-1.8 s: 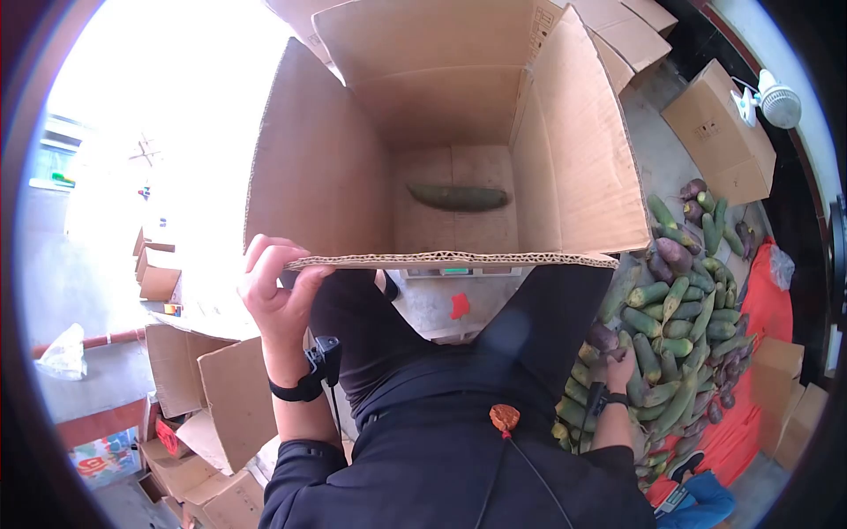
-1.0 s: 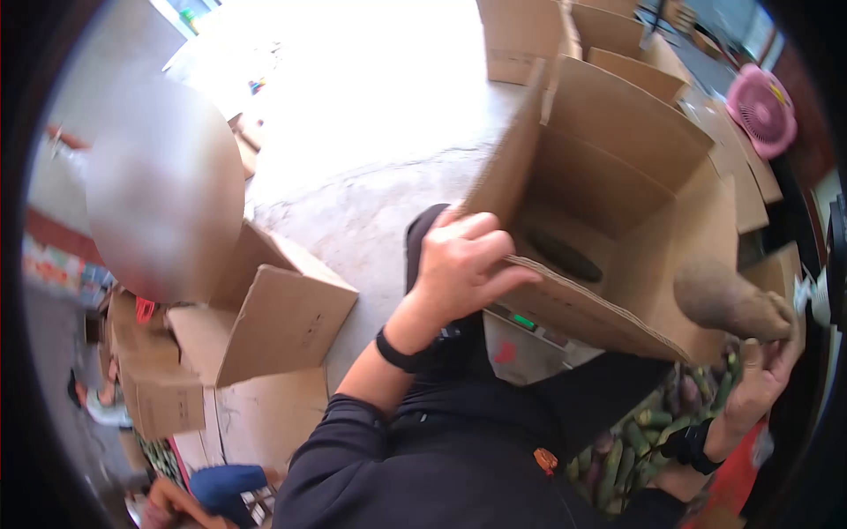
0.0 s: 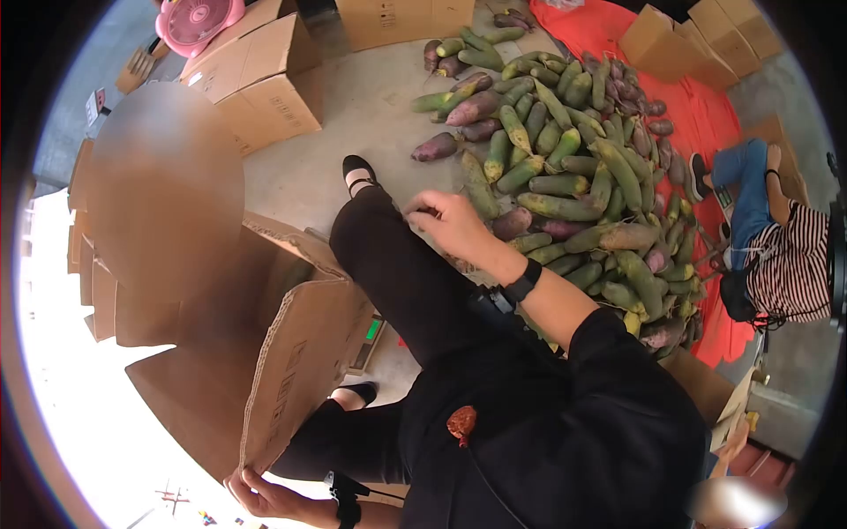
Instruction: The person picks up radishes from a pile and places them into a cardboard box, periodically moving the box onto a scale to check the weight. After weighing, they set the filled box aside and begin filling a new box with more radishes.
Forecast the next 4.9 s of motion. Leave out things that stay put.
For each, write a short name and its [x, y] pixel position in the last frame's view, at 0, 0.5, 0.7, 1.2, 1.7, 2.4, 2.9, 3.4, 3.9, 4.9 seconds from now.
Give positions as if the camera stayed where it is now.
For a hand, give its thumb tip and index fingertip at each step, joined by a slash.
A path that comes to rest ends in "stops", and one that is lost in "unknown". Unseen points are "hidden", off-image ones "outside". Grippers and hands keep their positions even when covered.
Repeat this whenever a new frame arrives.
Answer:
large open cardboard box: [258, 344] [256, 317] [249, 314] [239, 317] [221, 337] [200, 378] [222, 382] [196, 390] [172, 378] [164, 359]
long brownish radish: [627, 237] [627, 237] [630, 235] [600, 225] [411, 72] [314, 261] stops
empty cardboard box: outside outside outside outside outside outside outside outside [233, 508] [116, 317]
left hand: [236, 468]/[248, 471] [242, 466]/[238, 464] [241, 468]/[241, 466] [241, 472]/[244, 467] [245, 464]/[250, 473] [247, 463]/[250, 472] outside outside outside [170, 383]/[148, 375]
right hand: [415, 219]/[410, 213] [558, 224]/[559, 231] [605, 230]/[598, 238] [588, 225]/[579, 230] [426, 166]/[412, 142] [239, 317]/[230, 293] [259, 283]/[240, 275] [254, 314]/[230, 300] [245, 328]/[222, 303] [236, 314]/[215, 285]

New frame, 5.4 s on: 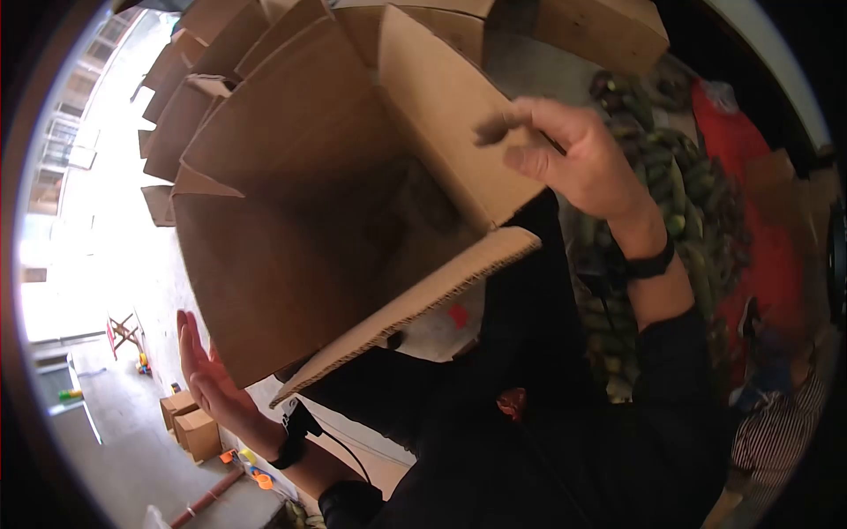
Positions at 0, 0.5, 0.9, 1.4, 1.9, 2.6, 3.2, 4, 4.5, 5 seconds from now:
large open cardboard box: [351, 205] [416, 209] [408, 185] [364, 189] [340, 213] [300, 239] [349, 225] [401, 216] [411, 191] [389, 179]
curved green radish: hidden hidden hidden hidden hidden [658, 100] [390, 230] hidden hidden hidden
left hand: [189, 375]/[183, 324] [262, 387]/[252, 336] [252, 372]/[254, 331] [247, 363]/[255, 333] [241, 379]/[247, 344] [239, 384]/[245, 350] [238, 382]/[250, 346] [235, 369]/[244, 339] [235, 366]/[251, 338] [231, 368]/[250, 343]
right hand: [506, 156]/[489, 135] [616, 224]/[616, 219] [586, 288]/[588, 283] [571, 285]/[571, 285] [579, 276]/[579, 282] [749, 100]/[728, 89] [440, 213]/[450, 198] [588, 300]/[590, 302] [577, 294]/[574, 289] [566, 287]/[567, 288]

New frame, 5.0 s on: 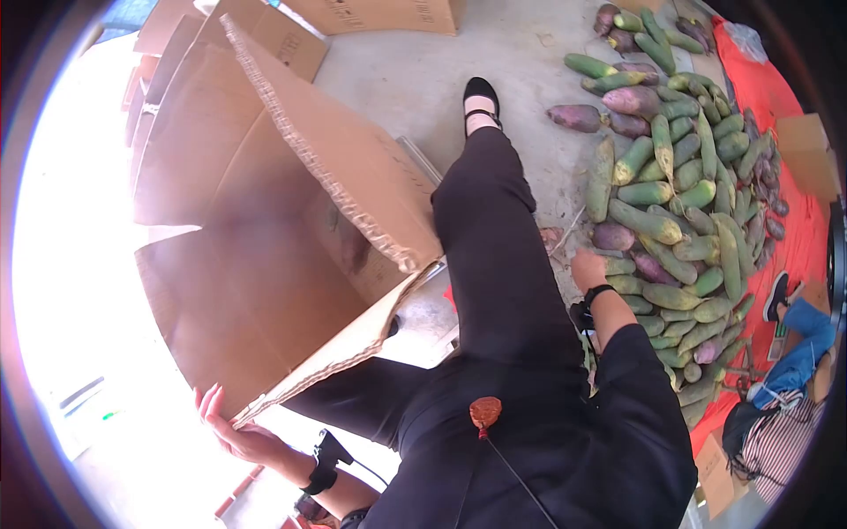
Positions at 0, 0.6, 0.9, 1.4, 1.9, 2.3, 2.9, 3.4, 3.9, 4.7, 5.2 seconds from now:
large open cardboard box: [285, 231] [276, 216] [269, 209] [278, 233] [281, 235] [280, 236] [279, 223] [274, 232] [274, 236] [284, 242] [304, 248]
small yellow-tipped green radish: [615, 266] [617, 264] [653, 216] [252, 458] hidden hidden hidden hidden hidden hidden hidden
long green radish with root: [579, 345] [579, 345] [579, 345] [579, 345] [579, 345] [574, 337] [587, 306] [651, 120] [287, 210] [325, 211] [325, 211]
left hand: [206, 420]/[220, 391] [207, 427]/[217, 395] [207, 429]/[215, 397] [209, 429]/[217, 395] [209, 426]/[223, 391] [206, 416]/[220, 387] [218, 426]/[248, 414] [225, 429]/[251, 421] [224, 432]/[251, 421] [209, 384]/[185, 365] [204, 396]/[187, 377]
right hand: [576, 264]/[577, 264] [634, 251]/[634, 259] [676, 241]/[667, 234] [378, 423]/[331, 457] [606, 314]/[610, 311] [577, 371]/[593, 355] [586, 341]/[585, 335] [675, 291]/[659, 165] [238, 311]/[250, 230] [393, 210]/[458, 187] [423, 269]/[496, 238]

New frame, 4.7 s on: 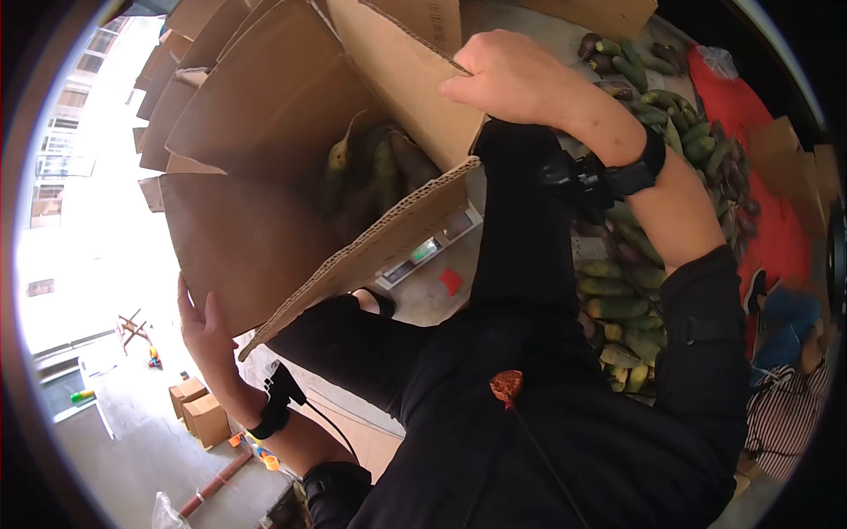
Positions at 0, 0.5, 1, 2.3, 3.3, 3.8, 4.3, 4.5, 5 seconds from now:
large open cardboard box: [318, 172] [336, 177] [333, 181] [325, 168] [382, 183] [379, 186] [360, 173] [345, 159] [319, 176]
thick green radish: [650, 349] [650, 349] [650, 349] [701, 112] hidden hidden hidden hidden hidden
half-yellow green radish: hidden hidden hidden hidden [660, 377] [654, 360] [662, 358] [658, 349] [723, 123]
left hand: [211, 296]/[187, 279] [203, 304]/[189, 286] [209, 277]/[203, 260] [252, 320]/[251, 301] [296, 270]/[293, 256] [274, 296]/[279, 281] [242, 321]/[250, 303] [247, 321]/[256, 301] [263, 332]/[266, 311]
right hand: [452, 88]/[487, 90] [484, 83]/[514, 104] [608, 251]/[612, 250] [713, 132]/[732, 98] [634, 252]/[637, 244] [637, 356]/[637, 351] [659, 348]/[660, 347] [672, 328]/[673, 329] [793, 108]/[786, 117]

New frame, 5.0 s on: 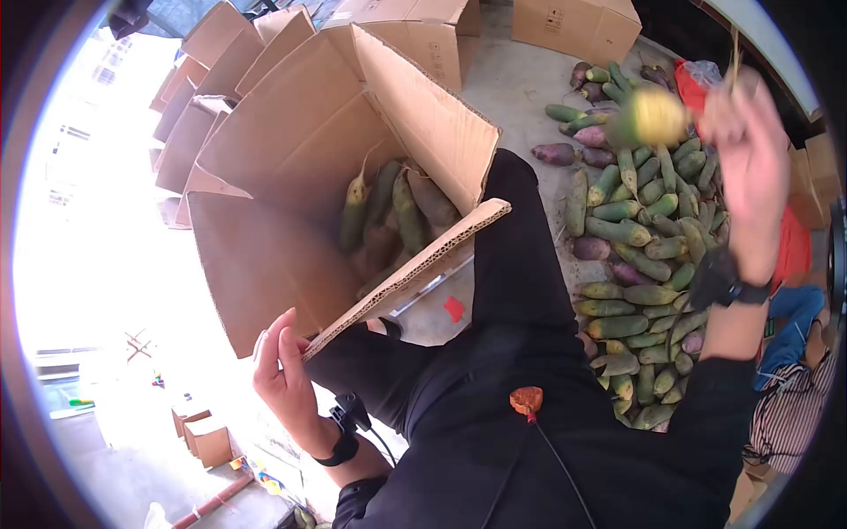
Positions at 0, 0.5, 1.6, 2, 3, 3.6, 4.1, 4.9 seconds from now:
half-yellow green radish: [648, 119] [366, 204] [397, 236] stops
short dull green radish: [614, 364] hidden [610, 350] [647, 230] hidden hidden hidden hidden
left hand: [283, 330]/[287, 313] [276, 331]/[283, 314] [275, 324]/[284, 309] [283, 330]/[289, 317] [239, 375]/[294, 403] [344, 382]/[420, 412] [340, 389]/[410, 423] [443, 333]/[475, 377]
right hand: [739, 94]/[734, 104] [506, 37]/[501, 36] [615, 343]/[632, 338] [657, 239]/[671, 227] [427, 161]/[412, 133] [563, 178]/[556, 162] [577, 184]/[570, 169] [584, 181]/[579, 168]

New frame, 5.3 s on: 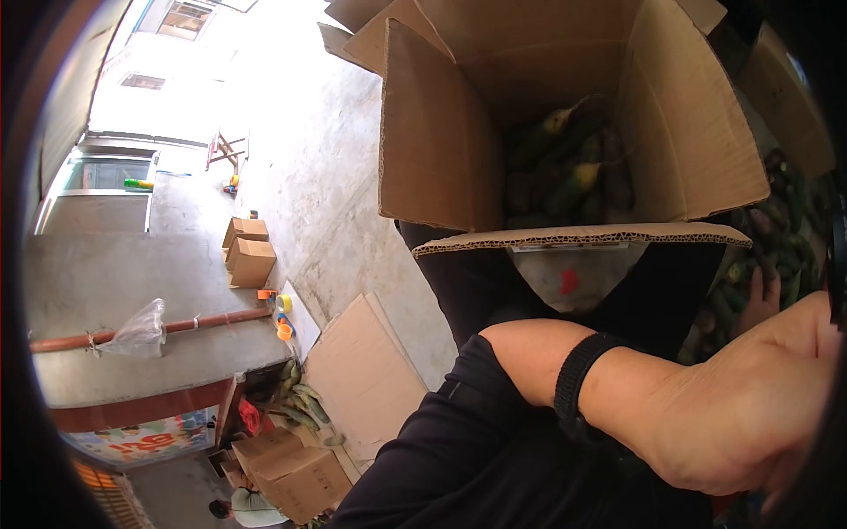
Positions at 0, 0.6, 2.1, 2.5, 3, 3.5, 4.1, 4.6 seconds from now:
large open cardboard box: [562, 132] [562, 132] [578, 141] [577, 129] [577, 128] [579, 148] [571, 123] [574, 122]
pale green radish: hidden hidden [708, 395] [707, 392] [712, 379] [748, 333] [622, 95] [607, 189]
right hand: [760, 269]/[761, 257] [758, 270]/[761, 257] [724, 405]/[727, 416] [726, 399]/[718, 405] [732, 376]/[734, 382] [762, 342]/[767, 345] [780, 180]/[798, 157] [744, 325]/[750, 324]

